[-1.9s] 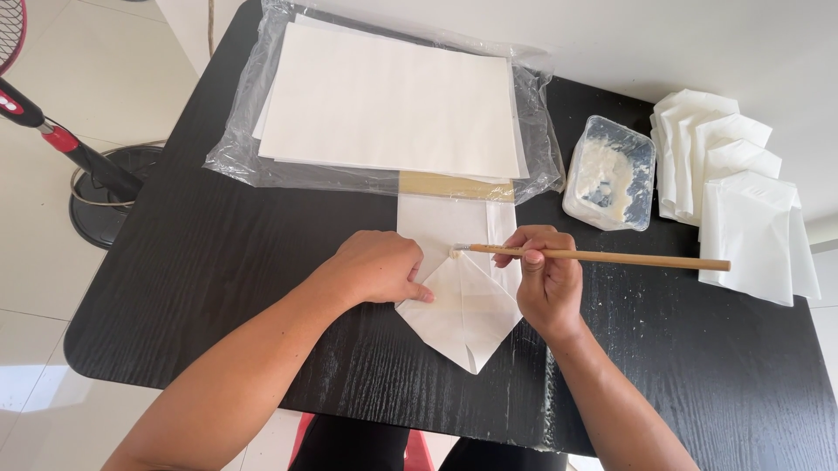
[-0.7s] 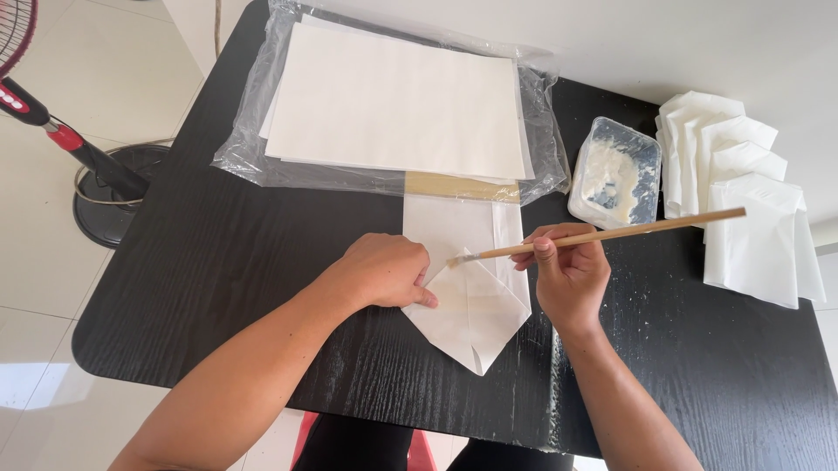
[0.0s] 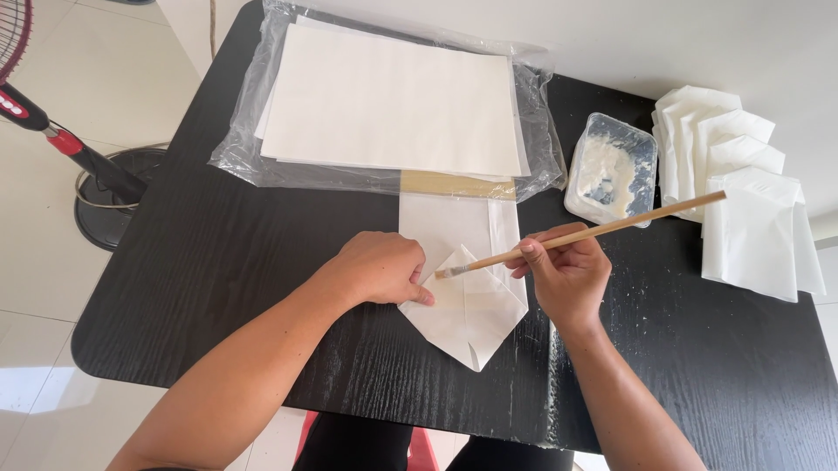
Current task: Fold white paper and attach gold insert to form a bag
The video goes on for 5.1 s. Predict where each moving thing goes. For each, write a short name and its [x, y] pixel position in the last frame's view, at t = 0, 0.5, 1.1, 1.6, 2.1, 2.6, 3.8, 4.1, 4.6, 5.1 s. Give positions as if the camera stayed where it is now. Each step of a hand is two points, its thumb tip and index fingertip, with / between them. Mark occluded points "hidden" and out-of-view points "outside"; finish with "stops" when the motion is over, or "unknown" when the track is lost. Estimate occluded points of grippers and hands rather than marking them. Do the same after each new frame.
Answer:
long wooden glue brush: [581, 235] [599, 218] [641, 211] [606, 220] [595, 228] [613, 228] [668, 209] [647, 225] [637, 238] [637, 238]
left hand: [425, 298]/[403, 292] [424, 299]/[402, 293] [424, 299]/[402, 293] [423, 300]/[402, 293] [425, 301]/[402, 293] [423, 300]/[402, 293] [433, 283]/[414, 269] [426, 269]/[413, 258] stops
right hand: [524, 241]/[535, 244] [545, 227]/[556, 235] [587, 215]/[595, 227] [552, 227]/[563, 236] [539, 233]/[551, 241] [551, 228]/[562, 237] [648, 190]/[645, 184] [637, 246]/[632, 204] [732, 232]/[737, 176] [496, 283]/[489, 229]

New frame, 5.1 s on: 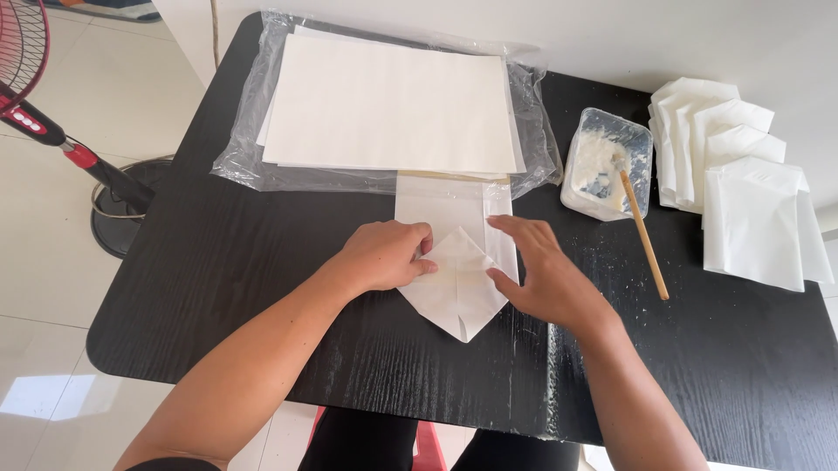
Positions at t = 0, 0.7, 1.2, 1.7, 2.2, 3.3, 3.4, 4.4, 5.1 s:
long wooden glue brush: [640, 228] [640, 228] [640, 228] [640, 228] [640, 228] [664, 192] [696, 193] [689, 192] [703, 195]
folded white paper bag with gold insert: [456, 253] [451, 252] [450, 249] [449, 242] [447, 244] [450, 239] stops
left hand: [427, 266]/[421, 255] [428, 272]/[436, 265] [430, 313]/[439, 282] [445, 325]/[450, 289] [447, 295]/[467, 267] [449, 310]/[447, 285] [446, 307]/[446, 281] [461, 312]/[453, 263] [461, 303]/[457, 254]
right hand: [498, 274]/[490, 222] [489, 278]/[467, 262] [495, 292]/[462, 273] [465, 321]/[469, 247] [483, 292]/[482, 233] [649, 192]/[652, 179] [680, 181]/[674, 171] [682, 184]/[665, 183] [690, 181]/[677, 186]

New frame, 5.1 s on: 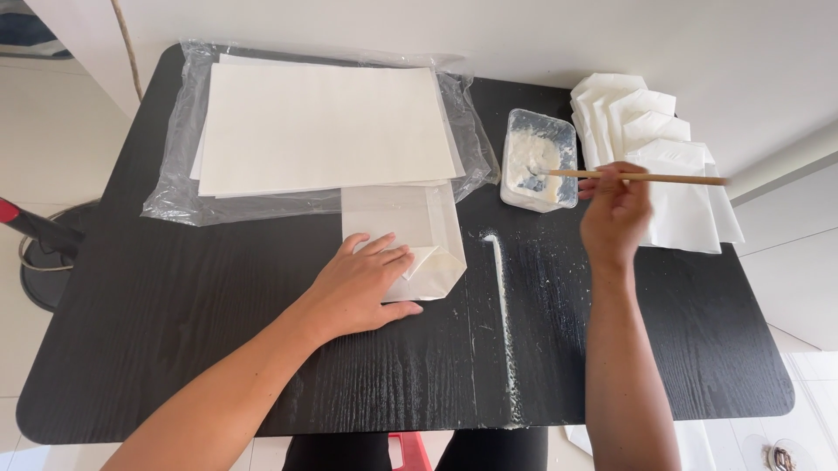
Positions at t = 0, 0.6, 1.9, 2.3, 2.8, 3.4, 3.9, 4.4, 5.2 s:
long wooden glue brush: [628, 177] [598, 203] [538, 243] [524, 240] [529, 233] [554, 226] [543, 230] [533, 243] [527, 240]
left hand: [419, 310]/[411, 262] [413, 332]/[385, 290] [410, 341]/[388, 290] [407, 341]/[388, 291] [406, 339]/[390, 290] [403, 338]/[388, 290] [401, 335]/[389, 290] [401, 327]/[389, 291] [391, 259]/[384, 278]
right hand: [614, 166]/[603, 172] [585, 203]/[565, 211] [503, 256]/[489, 264] [503, 250]/[485, 263] [511, 241]/[492, 251] [532, 238]/[509, 248] [527, 240]/[504, 254] [504, 256]/[489, 270] [489, 250]/[484, 254]

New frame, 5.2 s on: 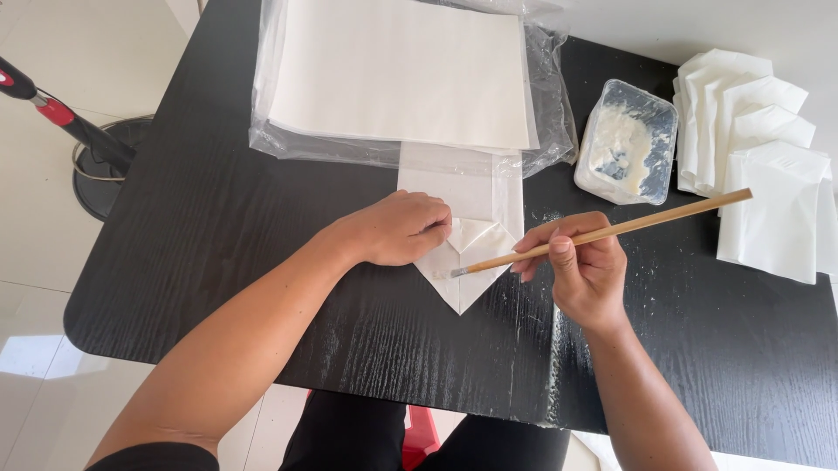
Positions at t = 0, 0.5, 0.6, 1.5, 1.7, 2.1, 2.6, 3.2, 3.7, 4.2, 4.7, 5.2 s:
long wooden glue brush: [602, 233] [628, 227] [631, 226] [639, 229] [657, 226] [609, 232] [606, 234] [610, 233] [628, 236] [663, 220] [604, 218] [656, 207]
left hand: [444, 227]/[433, 246] [444, 236]/[433, 249] [445, 236]/[433, 248] [445, 234]/[435, 248] [445, 234]/[434, 248] [446, 234]/[434, 249] [446, 236]/[435, 248] [446, 236]/[435, 250] [445, 236]/[434, 250] [439, 300]/[438, 248] [444, 248]/[442, 246] [441, 247]/[440, 247]
right hand: [563, 237]/[553, 240] [581, 230]/[570, 242] [586, 230]/[573, 241] [593, 232]/[574, 245] [617, 233]/[594, 243] [575, 234]/[556, 248] [575, 237]/[555, 250] [576, 237]/[555, 253] [597, 240]/[573, 257] [645, 219]/[631, 231] [593, 220]/[570, 228] [638, 210]/[612, 214]

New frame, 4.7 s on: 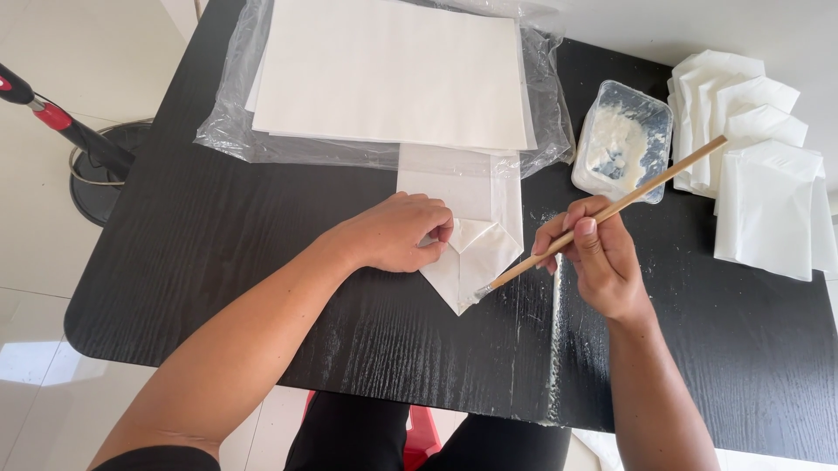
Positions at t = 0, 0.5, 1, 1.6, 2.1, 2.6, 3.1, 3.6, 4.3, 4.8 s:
long wooden glue brush: [600, 217] [650, 206] [612, 217] [594, 225] [625, 219] [600, 236] [651, 224] [634, 227] [592, 235] [601, 234]
left hand: [442, 249]/[439, 248] [439, 248]/[438, 248] [440, 248]/[439, 248] [438, 224]/[444, 230] stops
right hand: [589, 220]/[566, 228] [633, 209]/[607, 214] [597, 219]/[575, 225] [584, 223]/[568, 228] [601, 221]/[581, 234] [579, 234]/[559, 243] [623, 224]/[598, 237] [608, 229]/[581, 241] [577, 234]/[555, 246] [583, 235]/[558, 250]

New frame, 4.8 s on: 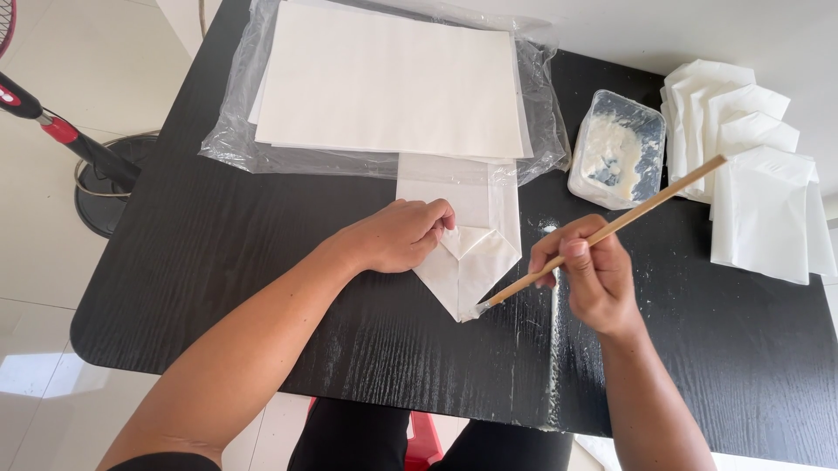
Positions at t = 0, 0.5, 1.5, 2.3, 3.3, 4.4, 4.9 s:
long wooden glue brush: [597, 237] [603, 229] [614, 229] [749, 200] [652, 210] [644, 225] [644, 225]
left hand: [434, 230]/[444, 235] [435, 230]/[443, 234] [435, 230]/[443, 234] [425, 296]/[475, 241] [443, 271]/[468, 224] [458, 254]/[458, 227] [472, 272]/[446, 270]
right hand: [579, 238]/[556, 253] [590, 232]/[565, 242] [588, 231]/[568, 243] [729, 168]/[719, 173] [695, 257]/[654, 191] [494, 262]/[504, 214] [477, 280]/[473, 269]

